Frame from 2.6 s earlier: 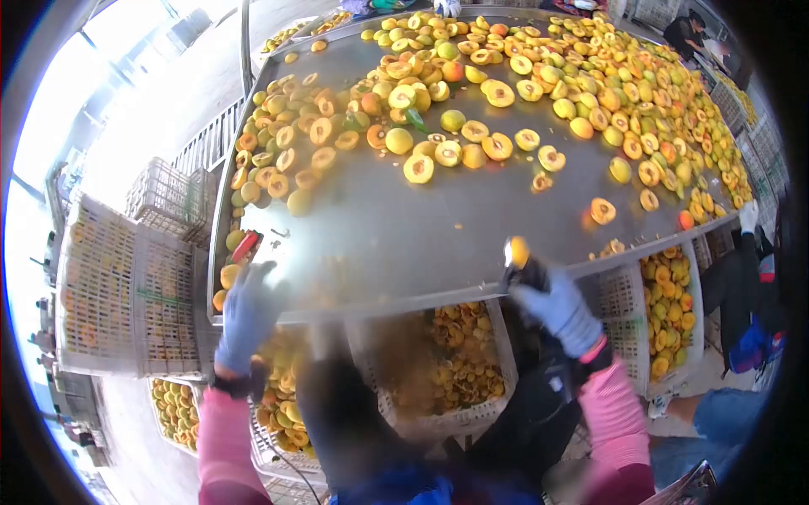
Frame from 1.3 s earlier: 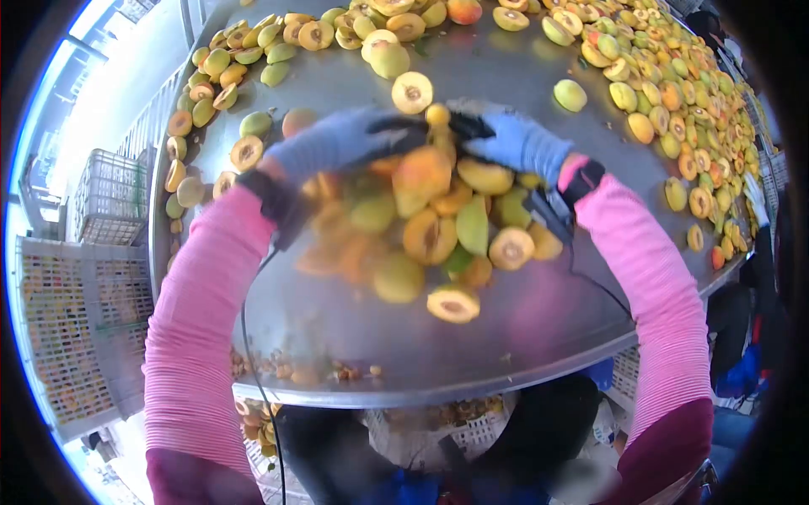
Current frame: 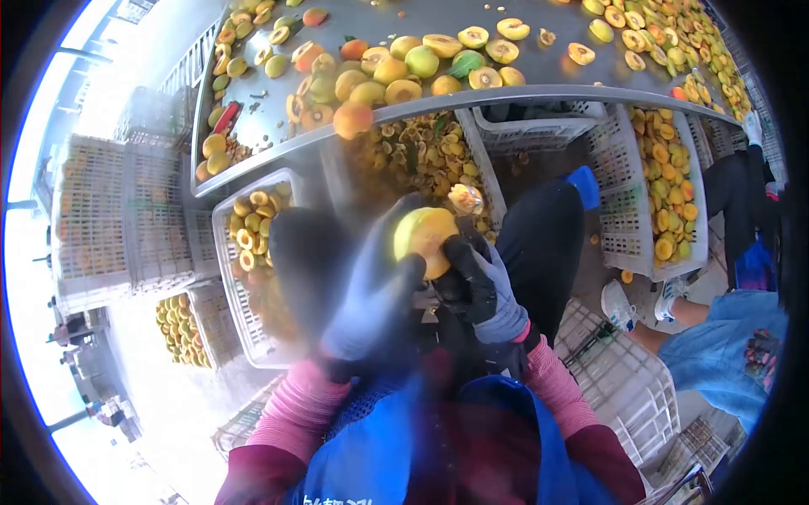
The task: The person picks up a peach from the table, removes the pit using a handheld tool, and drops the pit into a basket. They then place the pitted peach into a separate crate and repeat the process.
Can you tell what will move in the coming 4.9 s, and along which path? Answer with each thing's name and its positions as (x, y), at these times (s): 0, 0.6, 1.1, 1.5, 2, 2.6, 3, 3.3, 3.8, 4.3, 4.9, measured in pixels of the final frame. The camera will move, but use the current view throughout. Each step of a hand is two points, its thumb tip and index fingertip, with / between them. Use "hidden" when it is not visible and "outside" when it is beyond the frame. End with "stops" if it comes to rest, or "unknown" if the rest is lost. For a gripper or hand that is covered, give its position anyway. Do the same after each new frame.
metal pitting tool: (464, 215) (420, 264) (403, 252) (402, 267) (407, 270) (412, 271) (415, 280) (414, 283) (415, 286) (429, 280) (418, 273)
yellow peach half: (425, 240) (376, 259) (399, 283) (393, 257) (399, 258) (405, 257) (406, 258) (410, 264) (409, 260) (403, 259) (251, 243)
left hand: (427, 262)/(413, 203) (379, 263)/(374, 235) (395, 281)/(400, 257) (371, 249)/(388, 239) (382, 257)/(385, 238) (404, 267)/(400, 247) (410, 249)/(411, 241) (412, 259)/(412, 250) (409, 257)/(418, 242) (387, 242)/(410, 245) (257, 254)/(246, 242)
right hand: (453, 238)/(436, 230) (439, 273)/(417, 290) (425, 277)/(413, 241) (409, 294)/(420, 279) (406, 295)/(415, 281) (415, 297)/(420, 269) (417, 294)/(411, 278) (420, 294)/(410, 285) (425, 279)/(417, 311) (446, 270)/(436, 304) (431, 270)/(425, 290)

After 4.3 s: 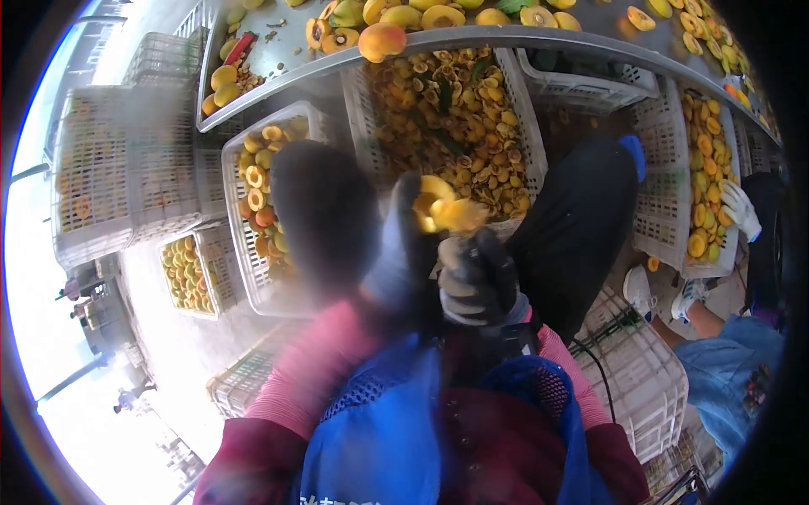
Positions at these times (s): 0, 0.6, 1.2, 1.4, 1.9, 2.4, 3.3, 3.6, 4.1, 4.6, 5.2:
metal pitting tool: (463, 232) (446, 223) (429, 204) (436, 192) (457, 157) (458, 181) (464, 215) (467, 220) (473, 230) (474, 204) (464, 171)
yellow peach half: (431, 203) (254, 177) hidden hidden hidden hidden hidden hidden hidden hidden hidden
orange-red peach half: (382, 42) (382, 42) (382, 42) (382, 42) (432, 125) (446, 172) (462, 186) (459, 170) (469, 202) (249, 174) hidden
left hand: (413, 181)/(442, 188) (259, 190)/(249, 177) (423, 207)/(409, 193) (398, 87)/(381, 51) (443, 108)/(431, 92) (448, 163)/(441, 136) (470, 175)/(477, 162) (487, 164)/(485, 154) (458, 173)/(484, 185) (259, 169)/(233, 150) (415, 26)/(407, 1)
right hand: (484, 222)/(468, 263) (460, 222)/(452, 244) (442, 229)/(429, 217) (443, 229)/(428, 226) (456, 186)/(459, 162) (450, 215)/(464, 182) (463, 236)/(457, 214) (466, 223)/(454, 211) (486, 221)/(472, 257) (492, 207)/(477, 231) (475, 187)/(454, 207)

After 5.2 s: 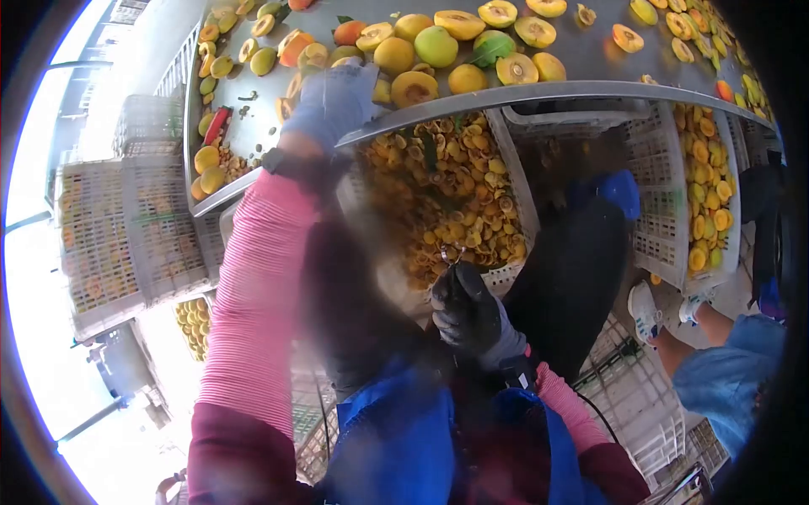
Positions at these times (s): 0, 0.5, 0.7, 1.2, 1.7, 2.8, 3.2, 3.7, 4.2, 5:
metal pitting tool: (450, 256) (442, 257) (437, 276) (454, 303) (452, 315) (432, 279) (452, 287) (414, 286) (437, 305) (431, 311)
yellow peach half: (413, 90) (433, 248) (433, 276) (450, 305) (449, 306) hidden hidden hidden hidden hidden
orange-yellow peach half: (311, 125) (311, 125) (311, 125) (311, 125) (311, 125) (297, 128) (367, 165) (409, 267) (435, 291) (396, 278)
left hand: (384, 102)/(372, 71) (404, 232)/(424, 212) (415, 268)/(427, 239) (445, 298)/(446, 274) (450, 305)/(456, 281) (304, 132)/(279, 127) (371, 170)/(349, 144) (398, 268)/(394, 246) (440, 289)/(446, 267) (401, 283)/(393, 261)
right hand: (463, 270)/(444, 294) (443, 302)/(442, 278) (434, 311)/(443, 284) (449, 339)/(457, 303) (454, 333)/(439, 332) (441, 286)/(428, 316) (457, 277)/(431, 303) (421, 314)/(427, 291) (432, 334)/(429, 320) (448, 303)/(440, 340)

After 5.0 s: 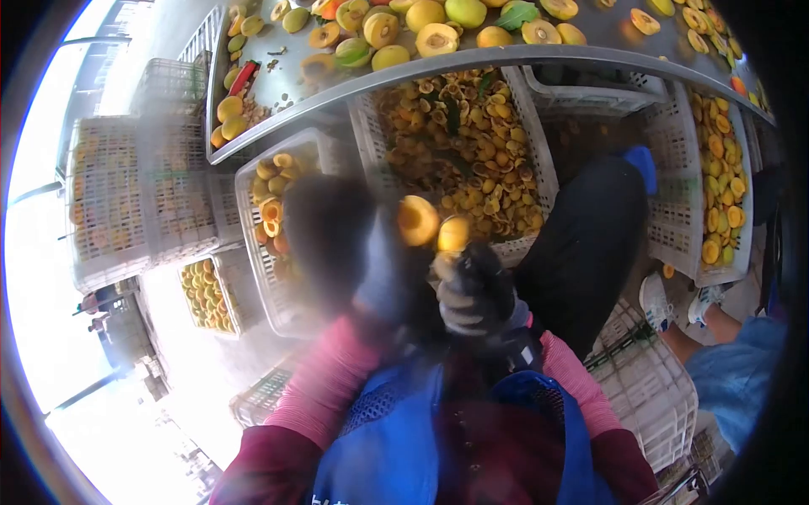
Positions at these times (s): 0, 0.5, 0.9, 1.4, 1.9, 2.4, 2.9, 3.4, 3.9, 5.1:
metal pitting tool: (454, 246) (455, 213) (465, 203) (470, 202) (469, 198) (486, 176) (475, 220) (481, 237) hidden (443, 227)
brownish peach half: (319, 68) (319, 68) (312, 73) (305, 80) (299, 88) (294, 95) stops
yellow peach half: (380, 29) (380, 29) (380, 29) (380, 29) (412, 88) (455, 186) (463, 210) (474, 224) (469, 216) hidden
left hand: (422, 221)/(415, 201) (281, 112)/(270, 112) (323, 80)/(313, 65) (383, 38)/(361, 8) (395, 32)/(376, 5) (465, 171)/(454, 151) (441, 189)/(457, 193) (466, 218)/(475, 205) (484, 211)/(490, 198) (381, 41)/(354, 34)
right hand: (471, 242)/(462, 276) (465, 221)/(452, 247) (472, 214)/(455, 236) (480, 215)/(459, 232) (482, 214)/(461, 222) (462, 216)/(479, 176) (475, 255)/(487, 235) (477, 261)/(487, 245) (465, 273)/(459, 260) (458, 235)/(441, 263)

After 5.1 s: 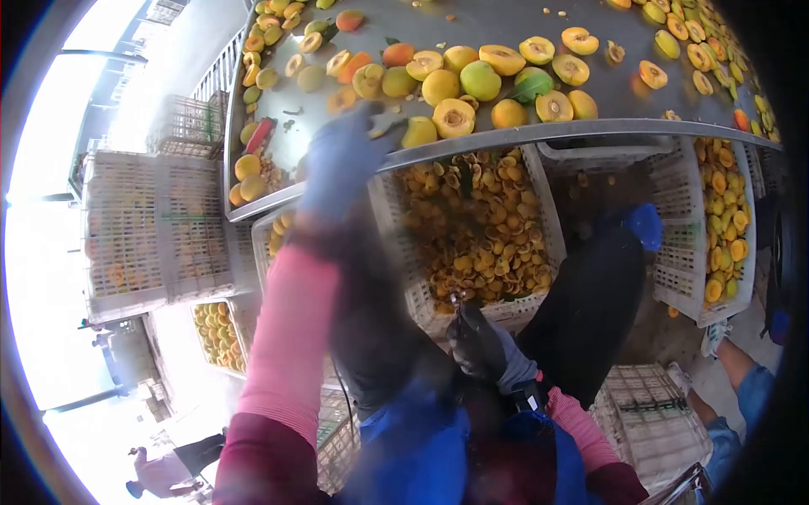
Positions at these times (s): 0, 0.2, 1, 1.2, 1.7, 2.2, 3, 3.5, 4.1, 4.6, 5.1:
metal pitting tool: (456, 302) (470, 291) (480, 311) (484, 322) (473, 328) (469, 339) (472, 292) (512, 263) (487, 303) (487, 323) (480, 326)
yellow-green peach half: (418, 133) (421, 126) (480, 299) (487, 303) (475, 308) (471, 314) hidden hidden hidden hidden hidden
large yellow peach half: (454, 117) (454, 117) (454, 117) (454, 117) (454, 117) (454, 117) (464, 115) (471, 223) (482, 291) (482, 309) (476, 309)
left hand: (400, 126)/(373, 114) (431, 133)/(404, 111) (481, 287)/(488, 276) (493, 295)/(500, 283) (474, 295)/(479, 282) (452, 282)/(480, 289) (470, 124)/(441, 93) (475, 210)/(469, 201) (481, 278)/(485, 267) (480, 296)/(483, 289) (478, 298)/(478, 295)
right hand: (470, 309)/(454, 335) (481, 298)/(463, 321) (476, 336)/(482, 313) (486, 344)/(476, 334) (488, 320)/(484, 356) (482, 326)/(483, 363) (480, 298)/(462, 327) (514, 289)/(497, 286) (483, 328)/(491, 312) (480, 347)/(489, 324) (475, 354)/(477, 333)

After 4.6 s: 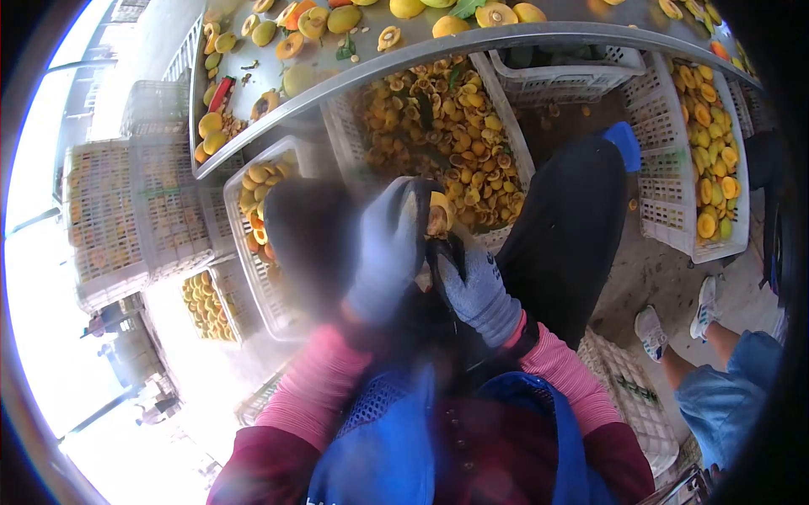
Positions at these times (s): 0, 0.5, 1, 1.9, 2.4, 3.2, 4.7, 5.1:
metal pitting tool: (436, 227) (436, 239) (434, 233) (441, 229) (431, 210) (476, 169) (433, 202) (466, 181)
large yellow peach half: (431, 215) (431, 222) (426, 221) (414, 228) hidden hidden hidden hidden
golden peach half: (450, 27) (450, 27) (450, 27) (450, 27) (450, 27) (432, 146) hidden hidden
left hand: (420, 192)/(428, 190) (426, 204)/(429, 204) (414, 209)/(418, 194) (401, 217)/(403, 203) (338, 89)/(322, 83) (427, 134)/(441, 110) (331, 91)/(325, 86) outside
right hand: (431, 255)/(439, 229) (433, 270)/(435, 248) (431, 264)/(440, 234) (453, 232)/(450, 276) (442, 227)/(425, 241) (475, 199)/(459, 191) (440, 213)/(423, 247) (465, 195)/(449, 219)

